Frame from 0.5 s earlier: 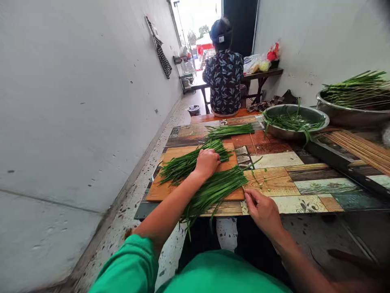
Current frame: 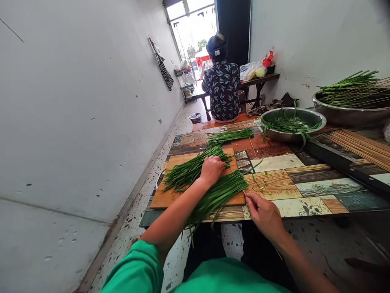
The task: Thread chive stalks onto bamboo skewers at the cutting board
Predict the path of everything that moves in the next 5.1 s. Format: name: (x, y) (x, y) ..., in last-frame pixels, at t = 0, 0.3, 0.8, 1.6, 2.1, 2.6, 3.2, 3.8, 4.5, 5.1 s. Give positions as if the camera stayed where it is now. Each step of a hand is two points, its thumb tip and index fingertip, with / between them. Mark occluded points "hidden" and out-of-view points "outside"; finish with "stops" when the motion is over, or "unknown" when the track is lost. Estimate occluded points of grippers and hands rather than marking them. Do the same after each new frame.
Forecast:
left hand: (225, 167)/(226, 167) (227, 169)/(225, 168) (225, 170)/(225, 169) (229, 167)/(230, 168) (229, 168)/(230, 167) (229, 169)/(231, 167) (230, 169)/(232, 168) (235, 170)/(236, 172) (235, 170)/(234, 177) (226, 168)/(226, 170)

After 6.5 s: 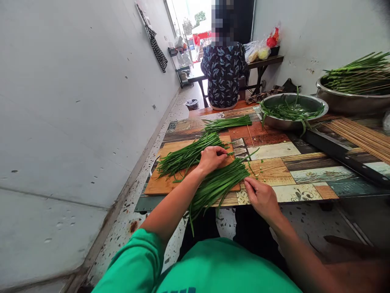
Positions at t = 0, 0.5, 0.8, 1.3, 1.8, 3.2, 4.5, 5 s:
bamboo skewer full of chives: (220, 181) (220, 182) (222, 182) (220, 181) (221, 178) (268, 44) hidden hidden
left hand: (226, 155)/(227, 154) (227, 156)/(228, 154) (229, 161)/(233, 160) (229, 156)/(227, 157) (220, 144)/(220, 136) (193, 181)/(199, 179) unknown
right hand: (246, 183)/(240, 182) (246, 182)/(241, 183) (245, 181)/(241, 182) (245, 182)/(242, 183) (247, 180)/(242, 176) (300, 32)/(299, 34) (365, 144)/(376, 147) unknown

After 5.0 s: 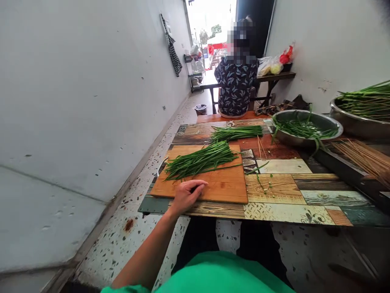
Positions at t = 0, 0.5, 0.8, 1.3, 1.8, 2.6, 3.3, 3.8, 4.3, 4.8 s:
pile of loose chive stalks: (201, 160) (201, 157) (205, 158) (209, 152) (209, 158) (204, 161) stops
thin bamboo skewer: hidden hidden (285, 178) (286, 178) (285, 177) (262, 172) (242, 203) (245, 202) stops
left hand: (204, 185)/(207, 184) (219, 163)/(206, 141) (217, 167)/(208, 145) (212, 157)/(210, 146) (205, 169)/(216, 147) (222, 174)/(220, 154) (223, 178)/(222, 179) (228, 179)/(230, 180) (228, 181)/(233, 180) (229, 182)/(234, 183)

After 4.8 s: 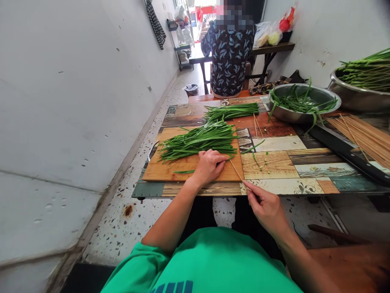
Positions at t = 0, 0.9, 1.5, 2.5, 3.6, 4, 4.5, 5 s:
left hand: (226, 161)/(230, 162) (228, 151)/(226, 155) (226, 155)/(228, 156) (230, 159)/(231, 161) (226, 153)/(229, 153) (227, 154)/(231, 154) (227, 152)/(228, 152) (234, 150)/(230, 154)

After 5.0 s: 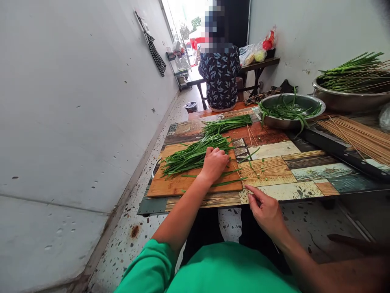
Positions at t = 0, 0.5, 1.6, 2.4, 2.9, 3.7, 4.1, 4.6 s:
left hand: (230, 160)/(227, 164) (226, 163)/(229, 163) (226, 164)/(230, 163) (220, 162)/(222, 162) (221, 160)/(220, 162) (227, 159)/(225, 162) stops
right hand: (250, 194)/(244, 185) (250, 195)/(243, 186) (250, 194)/(243, 186) (249, 192)/(243, 184) (249, 192)/(242, 184) (251, 192)/(245, 183) (252, 186)/(244, 178) (250, 186)/(243, 178)

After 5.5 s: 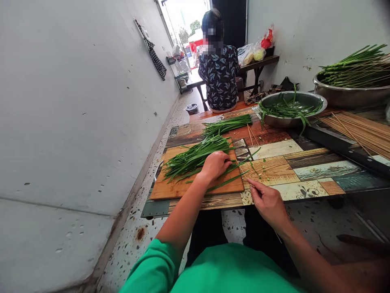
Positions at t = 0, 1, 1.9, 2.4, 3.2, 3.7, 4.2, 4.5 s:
thin bamboo skewer: (243, 174) (242, 175) (243, 175) (242, 176) (244, 178) (244, 181) stops
right hand: (252, 187)/(245, 179) (252, 188)/(245, 181) (252, 188)/(245, 180) (252, 189)/(244, 182) (253, 191)/(246, 183) (255, 194)/(248, 186) stops

